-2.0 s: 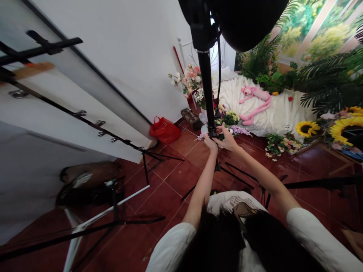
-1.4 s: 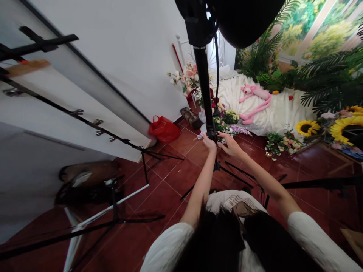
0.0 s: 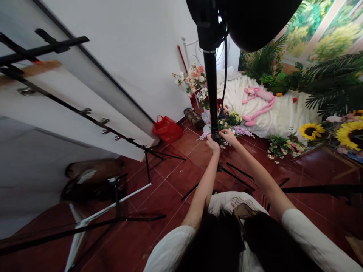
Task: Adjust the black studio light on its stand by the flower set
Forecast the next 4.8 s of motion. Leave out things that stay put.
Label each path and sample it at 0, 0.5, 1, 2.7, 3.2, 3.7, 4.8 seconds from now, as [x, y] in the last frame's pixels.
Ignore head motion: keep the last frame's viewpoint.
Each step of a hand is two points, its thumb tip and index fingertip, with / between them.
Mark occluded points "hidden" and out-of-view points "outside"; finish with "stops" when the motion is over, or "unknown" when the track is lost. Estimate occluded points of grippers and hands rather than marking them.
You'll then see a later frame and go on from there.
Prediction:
black studio light with reflector on stand: [211, 77] [212, 78] [211, 78] [252, 128] stops
black red-striped ZHEYU studio light on stand: [337, 190] [337, 190] [337, 190] [337, 190] [337, 190] outside outside
left hand: [209, 136]/[215, 137] [210, 137]/[215, 137] [211, 137]/[215, 137] [219, 155]/[222, 154] [288, 165]/[287, 171] [360, 173]/[362, 185] [354, 172]/[359, 186]
right hand: [219, 133]/[220, 134] [224, 132]/[215, 137] [222, 130]/[217, 135] [256, 164]/[254, 164] [292, 183]/[290, 182] [340, 205]/[334, 200] [359, 194]/outside

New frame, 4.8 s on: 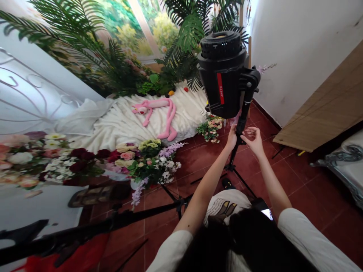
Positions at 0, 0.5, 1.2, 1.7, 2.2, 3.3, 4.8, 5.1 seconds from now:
black red-striped ZHEYU studio light on stand: [228, 85] [229, 84] [234, 44] [233, 42] [234, 46] [228, 47] [237, 142] [237, 142]
right hand: [242, 136]/[249, 130] [231, 126]/[237, 123] [232, 109]/[239, 103] [233, 110]/[242, 100] [245, 151]/[243, 152] [244, 147]/[245, 143] [215, 152]/[219, 157] [186, 169]/[193, 172]

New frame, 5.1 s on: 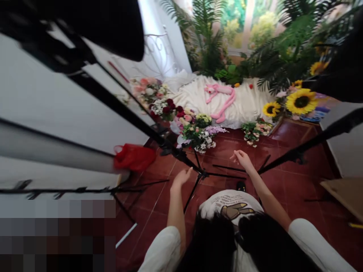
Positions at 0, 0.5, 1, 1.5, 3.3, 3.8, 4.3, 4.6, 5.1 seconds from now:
black studio light with reflector on stand: [105, 98] [125, 93] [131, 93] [129, 92] [117, 78] [99, 68] [96, 68] [102, 74] [102, 71]
left hand: [192, 168]/[191, 171] [175, 152]/[173, 146] [178, 151]/[174, 148] [178, 151]/[174, 148] [172, 152]/[173, 147] [166, 145]/[174, 142] [165, 147]/[175, 146] stops
right hand: [233, 150]/[234, 156] [186, 143]/[189, 151] [179, 143]/[185, 147] [184, 148]/[182, 147] [151, 147]/[160, 146] [136, 139]/[151, 140] [184, 151]/[182, 148] [180, 149]/[178, 145] [176, 142]/[181, 141]

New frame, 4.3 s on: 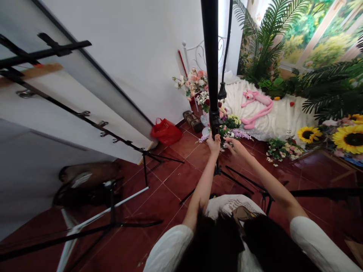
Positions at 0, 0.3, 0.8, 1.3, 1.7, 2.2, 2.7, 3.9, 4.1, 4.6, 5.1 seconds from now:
black studio light with reflector on stand: [212, 60] [212, 66] [212, 63] [212, 64] [212, 62] [212, 66] [211, 69] [268, 138] stops
black red-striped ZHEYU studio light on stand: [337, 193] [337, 193] [337, 193] [337, 193] [337, 193] [337, 193] [337, 193] [337, 193] [337, 193] outside outside
right hand: [226, 144]/[224, 141] [222, 141]/[220, 137] [219, 133]/[221, 134] [219, 134]/[219, 137] [224, 129]/[221, 136] [222, 128]/[220, 136] [222, 135]/[223, 138] [281, 173]/[279, 173] [298, 180]/[295, 180] [345, 203]/[339, 203] [350, 200]/[348, 211]

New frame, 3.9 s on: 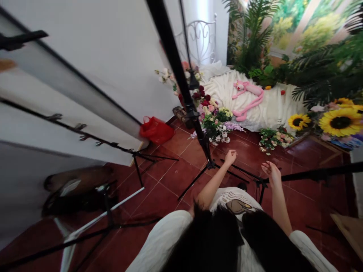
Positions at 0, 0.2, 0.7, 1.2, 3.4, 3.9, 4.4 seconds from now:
black red-striped ZHEYU studio light on stand: [323, 173] [323, 173] outside outside outside outside outside
right hand: [269, 161]/[267, 162] [285, 166]/[282, 167] [326, 184]/[321, 184] [331, 180]/[329, 191] [329, 166]/[342, 164] [320, 193]/[314, 185] [344, 195]/[332, 183]

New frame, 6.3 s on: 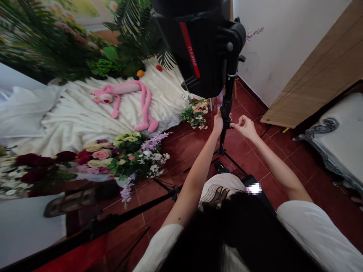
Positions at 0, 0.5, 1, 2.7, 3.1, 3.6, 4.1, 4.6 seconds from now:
black red-striped ZHEYU studio light on stand: [201, 51] [213, 140] stops
left hand: [221, 106]/[230, 114] [217, 137]/[220, 140] [146, 209]/[150, 213] [49, 259]/[87, 226] [46, 263]/[87, 228] [46, 261]/[87, 227] [50, 257]/[90, 224] outside/[53, 236]
right hand: [230, 124]/[240, 123] [231, 127]/[238, 130] [185, 159]/[194, 155] unknown

